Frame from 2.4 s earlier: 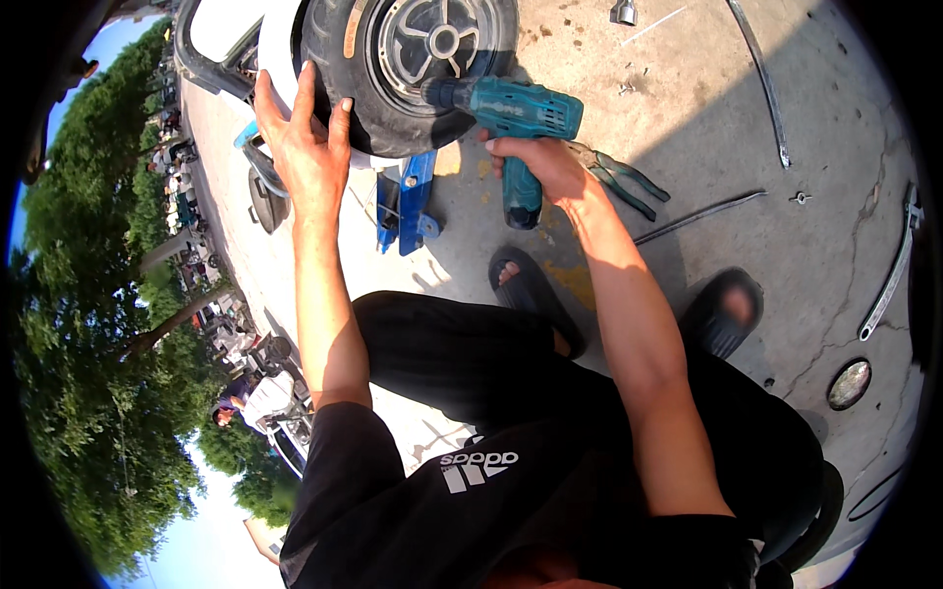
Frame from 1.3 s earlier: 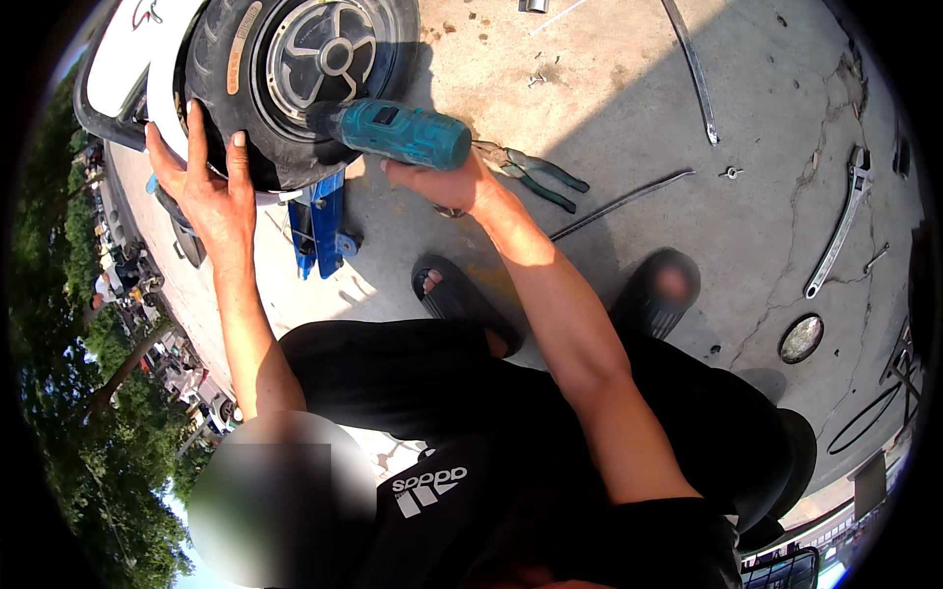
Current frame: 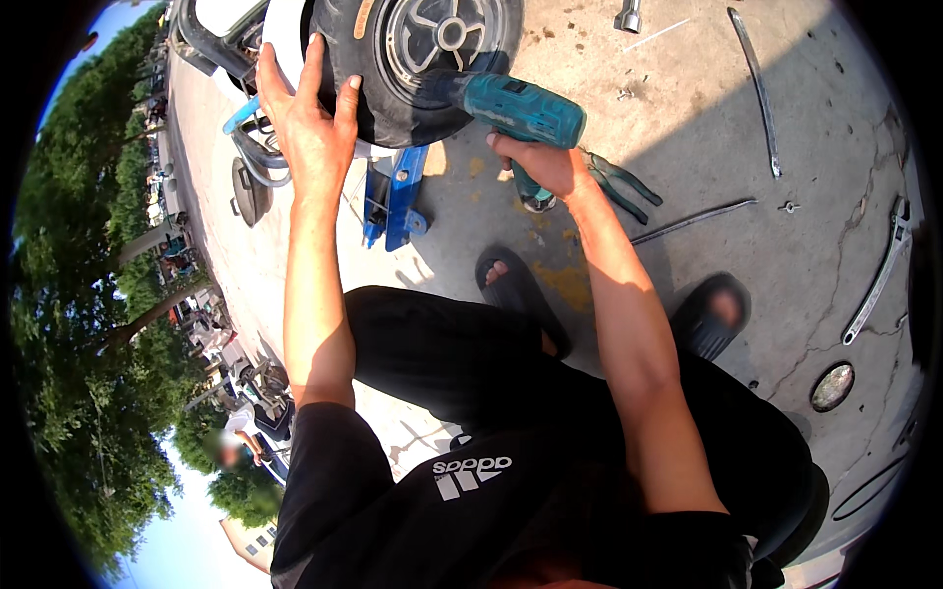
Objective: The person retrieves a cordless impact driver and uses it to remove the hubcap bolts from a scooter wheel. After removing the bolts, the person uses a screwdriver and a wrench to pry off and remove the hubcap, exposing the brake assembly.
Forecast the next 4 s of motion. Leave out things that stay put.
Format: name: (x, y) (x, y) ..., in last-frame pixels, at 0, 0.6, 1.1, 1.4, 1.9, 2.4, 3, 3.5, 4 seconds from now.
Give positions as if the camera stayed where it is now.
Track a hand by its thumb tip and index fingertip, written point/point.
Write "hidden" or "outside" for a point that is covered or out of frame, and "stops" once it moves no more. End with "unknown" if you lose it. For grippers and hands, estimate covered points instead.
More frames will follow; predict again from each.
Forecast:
teal cordless drill: (519, 112) (550, 111) (666, 111) (704, 148) (703, 115) (616, 108) (571, 108) (531, 100) (613, 86)
left hand: (356, 79)/(326, 38) (354, 76)/(326, 40) (545, 35)/(567, 41) (585, 58)/(587, 64) (540, 103)/(536, 87) (361, 77)/(341, 34) outside (464, 98)/(466, 83) (494, 134)/(484, 112)
right hand: (491, 138)/(492, 136) (520, 139)/(515, 127) (638, 128)/(626, 118) (682, 157)/(675, 146) (676, 120)/(666, 111) (589, 132)/(580, 123) (548, 136)/(538, 125) (501, 125)/(494, 113) (579, 101)/(567, 93)

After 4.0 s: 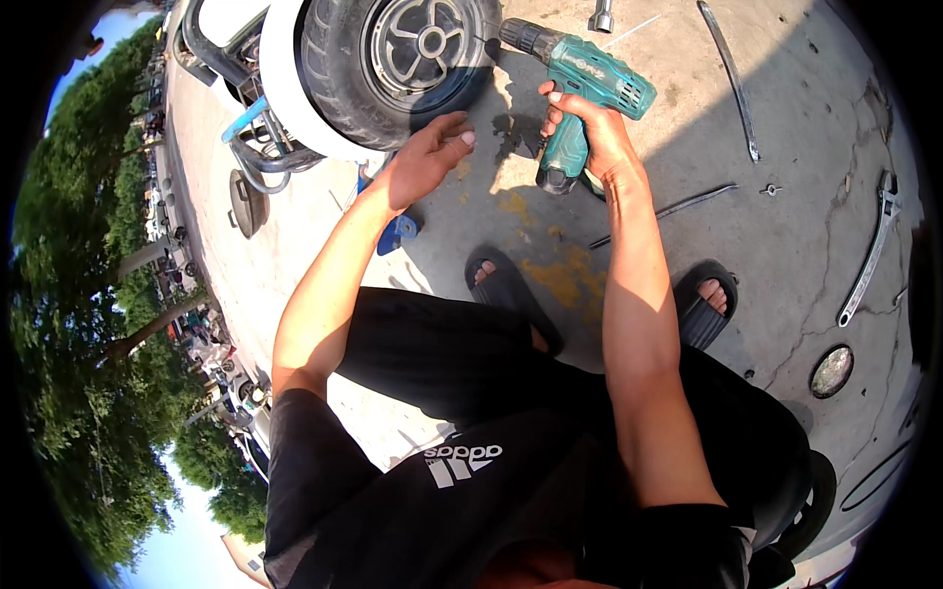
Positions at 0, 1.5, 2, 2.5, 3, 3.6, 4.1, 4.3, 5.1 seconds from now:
teal cordless drill: (586, 81) (491, 86) (492, 88) (493, 87) (494, 90) (500, 90) (533, 91) (550, 92) (748, 142)
left hand: (474, 132)/(466, 113) (448, 98)/(474, 92) (475, 123)/(484, 97) (363, 88)/(353, 77) (369, 92)/(360, 87) (370, 90)/(360, 88) (387, 86)/(377, 64) (402, 79)/(401, 65) (595, 83)/(592, 73)
right hand: (554, 98)/(543, 91) (473, 115)/(469, 95) (467, 119)/(466, 105) (465, 118)/(470, 117) (467, 121)/(466, 117) (471, 122)/(469, 113) (506, 124)/(498, 117) (533, 125)/(520, 118) (725, 137)/(712, 127)

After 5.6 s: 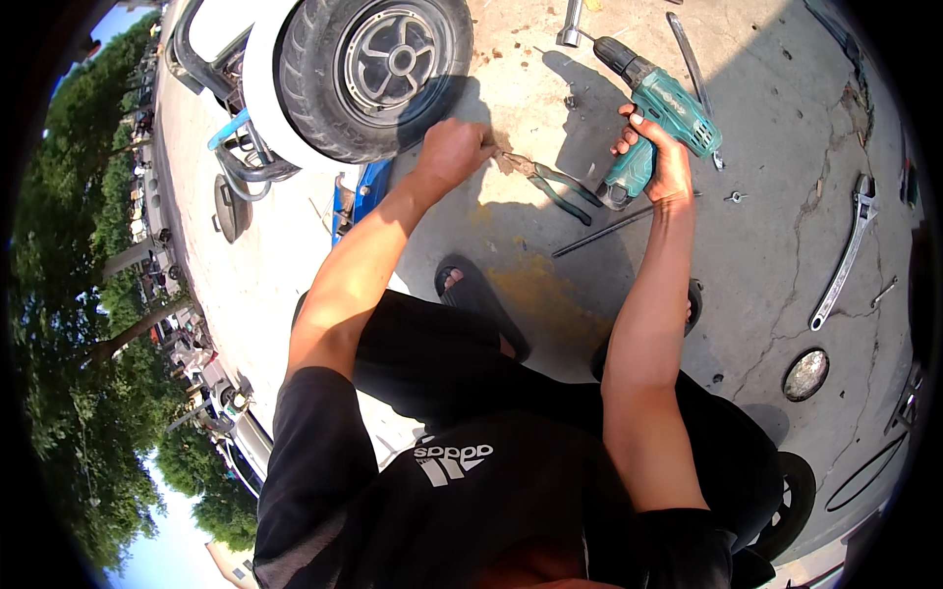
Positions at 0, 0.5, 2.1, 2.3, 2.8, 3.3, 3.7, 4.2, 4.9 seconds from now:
teal cordless drill: (660, 109) (498, 132) (468, 134) (459, 124) (455, 113) (454, 112) (446, 114) stops
left hand: (495, 149)/(480, 145) (277, 123)/(267, 99) (306, 27)/(305, 0) (313, 8)/outside (300, 96)/(264, 64) (299, 95)/(284, 63) (299, 95)/(283, 61) (312, 94)/(290, 60) (312, 89)/(290, 55)
right hand: (630, 116)/(617, 109) (475, 162)/(470, 154) (442, 164)/(432, 152) (427, 154)/(420, 142) (427, 142)/(420, 130) (427, 141)/(418, 127) (430, 135)/(428, 122) (422, 143)/(422, 135) (421, 137)/(421, 131)

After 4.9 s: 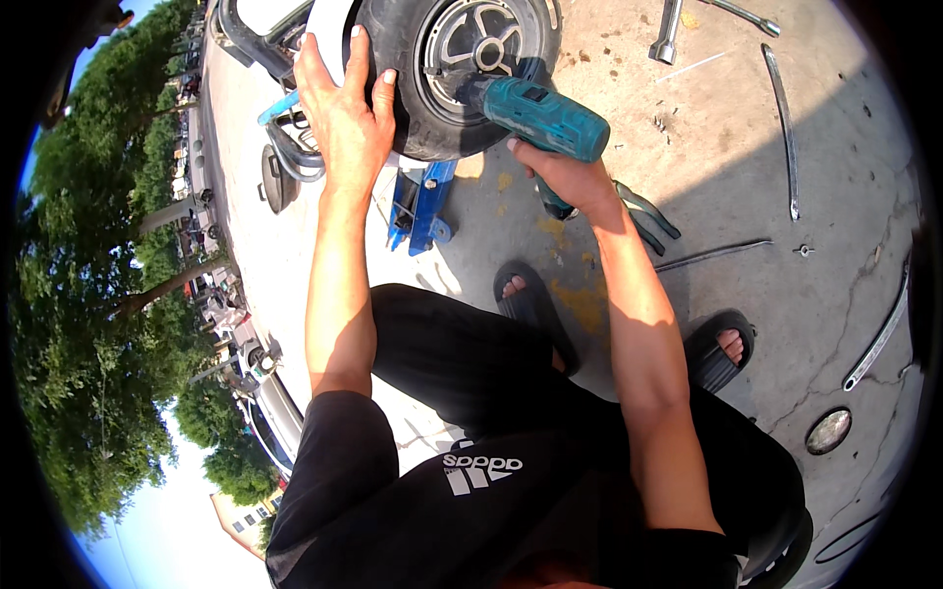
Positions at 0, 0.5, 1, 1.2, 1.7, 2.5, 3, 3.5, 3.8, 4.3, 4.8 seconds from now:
teal cordless drill: (541, 118) (547, 116) (547, 116) (550, 116) (590, 119) (754, 195) (759, 199) (745, 162) (729, 182) (729, 190) (720, 178)
right hand: (510, 142)/(511, 134) (512, 144)/(511, 138) (514, 145)/(513, 141) (514, 145)/(512, 138) (561, 151)/(555, 137) (729, 200)/(722, 188) (734, 198)/(730, 190) (750, 191)/(767, 168) (745, 212)/(754, 172) (740, 204)/(746, 179) (735, 197)/(737, 174)

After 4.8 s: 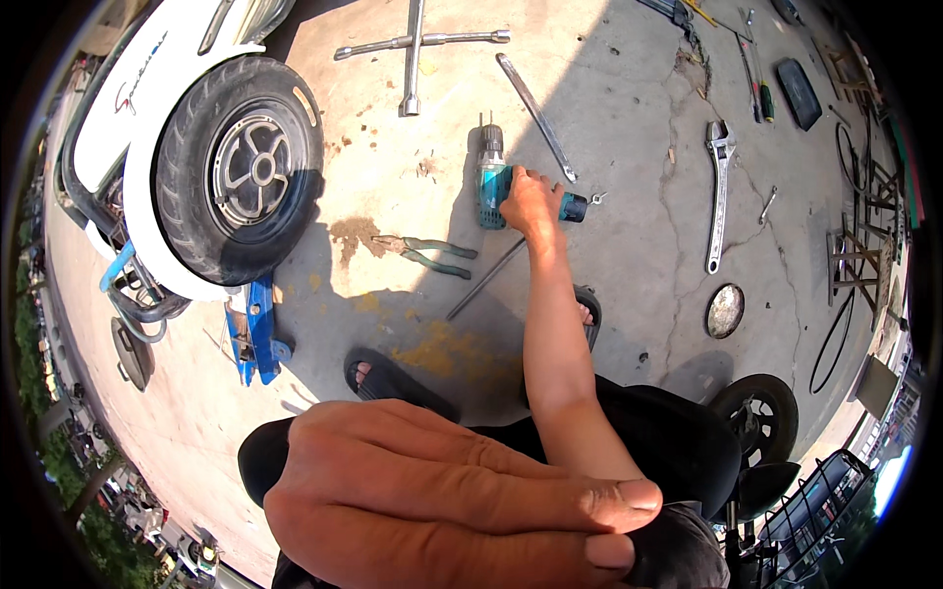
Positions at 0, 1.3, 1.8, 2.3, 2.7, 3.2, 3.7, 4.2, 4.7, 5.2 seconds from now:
long screwdriver with green and yellow handle: (762, 82) (762, 82) (764, 104) (761, 130) (666, 223) (408, 380) (379, 367) (366, 367) stops
scooter wheel with black tire: (249, 169) (249, 169) (249, 169) (249, 169) (249, 169) (254, 171) (253, 148) (250, 158) (258, 145) (253, 142)
left hand: (614, 524)/(541, 530) (628, 128)/(621, 87) (632, 151)/(619, 108) (613, 122)/(602, 96) (483, 290)/(495, 274) (191, 169)/(171, 124) (199, 135)/(177, 89) (191, 144)/(172, 106) (202, 123)/(186, 82) (198, 125)/(181, 86)
right hand: (515, 196)/(511, 177) (750, 144)/(761, 137) (763, 122)/(774, 124) (782, 122)/(768, 119) (662, 239)/(655, 224) (412, 380)/(424, 387) (374, 367)/(384, 375) (362, 370)/(373, 374) (355, 378)/(363, 377) (357, 375)/(365, 373)

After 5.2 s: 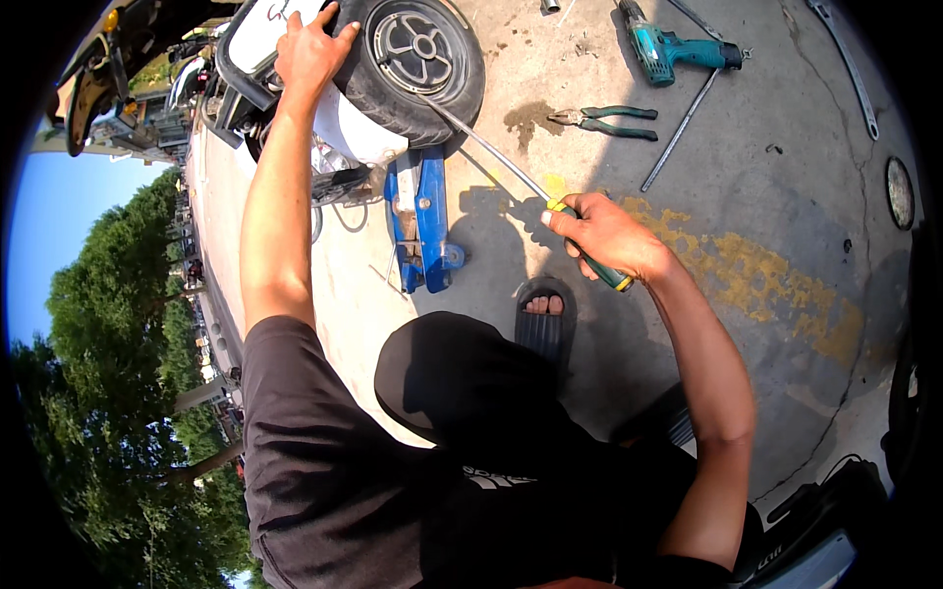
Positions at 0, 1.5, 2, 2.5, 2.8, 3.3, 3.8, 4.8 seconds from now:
long screwdriver with green and yellow handle: (553, 203) (526, 233) (569, 200) (528, 236) (609, 199) (549, 221) (546, 228) (535, 228)
left hand: (355, 26)/(331, 4) (357, 26)/(334, 6) (358, 24)/(335, 5) (361, 26)/(336, 7) (352, 29)/(333, 9) (367, 81)/(345, 59) (428, 158)/(409, 131) (344, 55)/(330, 30)
right hand: (541, 218)/(552, 232) (522, 252)/(532, 269) (556, 212)/(571, 233) (523, 249)/(536, 258) (595, 209)/(605, 223) (530, 221)/(540, 244) (534, 226)/(546, 249) (516, 232)/(530, 251)

